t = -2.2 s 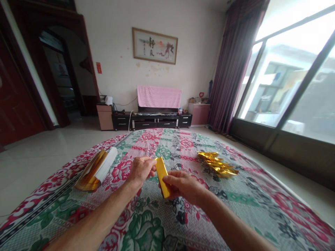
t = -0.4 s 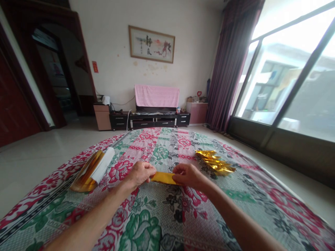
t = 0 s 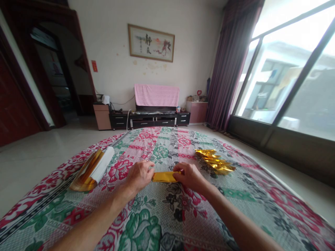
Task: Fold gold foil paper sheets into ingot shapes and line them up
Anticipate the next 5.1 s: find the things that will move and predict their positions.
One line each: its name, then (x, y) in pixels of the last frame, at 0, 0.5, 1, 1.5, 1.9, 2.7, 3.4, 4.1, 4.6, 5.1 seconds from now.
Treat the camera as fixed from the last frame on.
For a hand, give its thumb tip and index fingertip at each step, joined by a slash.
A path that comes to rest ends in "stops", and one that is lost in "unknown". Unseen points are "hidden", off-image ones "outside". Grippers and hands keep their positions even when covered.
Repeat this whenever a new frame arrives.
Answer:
left hand: (154, 169)/(157, 168) (156, 173)/(162, 175) (158, 176)/(163, 179) (158, 177)/(166, 177) (157, 177)/(166, 177) (157, 178)/(165, 180) (157, 178)/(163, 180) (156, 176)/(165, 176) (156, 177)/(164, 176) (153, 177)/(161, 176)
right hand: (177, 174)/(174, 174) (177, 174)/(174, 175) (181, 173)/(175, 175) (182, 174)/(177, 175) (182, 175)/(179, 175) (174, 177)/(172, 182) (175, 180)/(169, 180) (185, 178)/(180, 179) (172, 183)/(168, 181) (172, 183)/(168, 178)

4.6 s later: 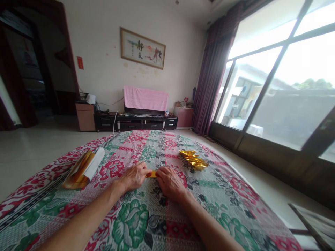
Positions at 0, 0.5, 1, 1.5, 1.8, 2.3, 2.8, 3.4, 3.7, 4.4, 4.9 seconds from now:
gold foil paper sheet: (153, 174) (152, 174) (152, 173) (154, 172) (154, 171) (155, 175) (155, 177) (156, 180) (156, 182) (157, 185) (158, 185)
left hand: (145, 174)/(152, 173) (142, 174)/(149, 173) (138, 171)/(144, 169) (146, 173)/(148, 175) (147, 168)/(148, 170) (147, 170)/(147, 171) (151, 170)/(148, 174) (149, 176)/(150, 178) (148, 177)/(149, 179) (145, 181)/(151, 181) (145, 181)/(150, 182)
right hand: (158, 177)/(155, 176) (158, 178)/(155, 174) (160, 175)/(156, 174) (162, 172)/(158, 173) (165, 169)/(160, 169) (167, 170)/(161, 171) (167, 174)/(161, 173) (167, 177)/(161, 174) (168, 177)/(163, 177) (172, 178)/(166, 180) (173, 178)/(166, 180)

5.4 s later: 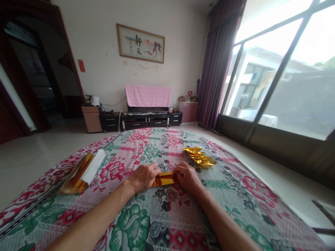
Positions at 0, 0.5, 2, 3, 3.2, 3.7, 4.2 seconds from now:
right hand: (178, 174)/(173, 175) (177, 174)/(173, 175) (178, 175)/(173, 176) (181, 176)/(173, 178) (177, 172)/(174, 177) (173, 172)/(173, 173) (168, 173)/(166, 174)

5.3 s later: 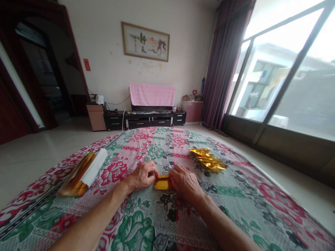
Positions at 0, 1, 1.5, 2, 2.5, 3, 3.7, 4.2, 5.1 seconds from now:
right hand: (171, 177)/(172, 180) (172, 177)/(171, 180) (176, 178)/(173, 179) (175, 178)/(171, 181) (176, 179)/(172, 182) (176, 179)/(172, 181) (179, 178)/(174, 182) (175, 177)/(173, 178) (175, 177)/(171, 180)

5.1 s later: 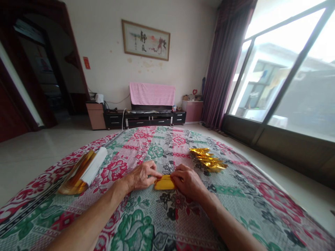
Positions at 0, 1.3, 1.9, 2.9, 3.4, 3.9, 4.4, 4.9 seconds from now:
gold foil paper sheet: (165, 183) (167, 182) (170, 182) (174, 182) (171, 183) (174, 182) (175, 182) (170, 183)
left hand: (155, 177)/(163, 178) (160, 168)/(167, 168) (164, 178)/(167, 179) (165, 180)/(169, 182) (165, 180)/(168, 182) (164, 180)/(169, 181) (164, 180)/(168, 181) (163, 179)/(164, 183)
right hand: (174, 176)/(171, 179) (174, 177)/(170, 179) (182, 176)/(175, 179) (185, 174)/(180, 178) (175, 174)/(180, 176) (182, 173)/(181, 175) (184, 166)/(178, 165) (176, 173)/(172, 175)

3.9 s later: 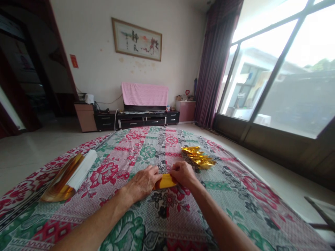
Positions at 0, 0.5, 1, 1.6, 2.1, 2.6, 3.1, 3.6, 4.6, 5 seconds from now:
gold foil paper sheet: (166, 181) (167, 181) (162, 182) (158, 182) (160, 180) (160, 169) (163, 166) (167, 171) (165, 180) (166, 179)
left hand: (156, 179)/(161, 181) (156, 180)/(160, 181) (155, 179)/(156, 182) (139, 173)/(146, 175) (148, 181)/(152, 183) (149, 165)/(148, 166) (152, 162)/(151, 163) (154, 163)/(153, 155) (157, 179)/(162, 170) (157, 180)/(162, 172)
right hand: (174, 172)/(173, 174) (175, 165)/(170, 164) (168, 172)/(164, 174) (167, 173)/(164, 175) (169, 169)/(166, 171) (175, 159)/(178, 152) (172, 160)/(175, 155) (169, 163)/(168, 158) (168, 171)/(167, 161) (174, 166)/(174, 160)

